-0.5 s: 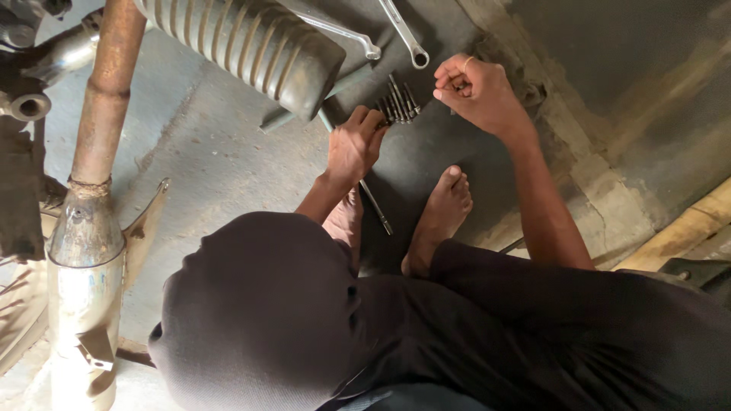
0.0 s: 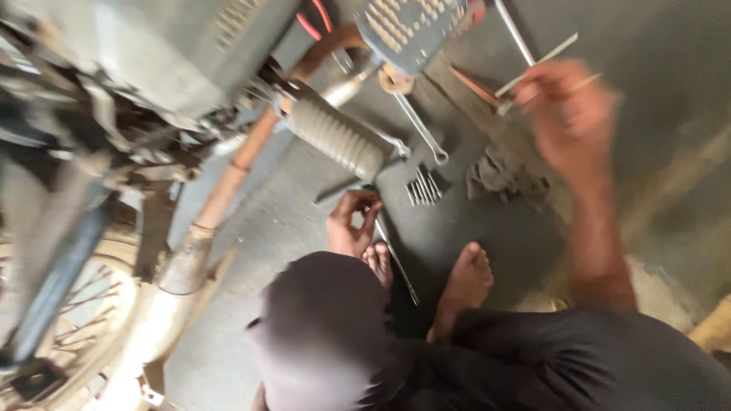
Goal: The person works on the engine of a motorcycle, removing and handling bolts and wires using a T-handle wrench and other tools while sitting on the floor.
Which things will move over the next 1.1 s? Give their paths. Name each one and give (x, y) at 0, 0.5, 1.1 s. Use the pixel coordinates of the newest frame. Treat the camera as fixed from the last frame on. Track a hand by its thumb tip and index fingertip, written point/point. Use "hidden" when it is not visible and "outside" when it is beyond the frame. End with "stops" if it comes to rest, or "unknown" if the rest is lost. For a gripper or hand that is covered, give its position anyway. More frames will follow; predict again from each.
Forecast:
small metal bolt: (368, 208) (205, 134) (147, 99)
left hand: (377, 204)/(371, 196) (202, 158)/(188, 135) (155, 114)/(216, 110)

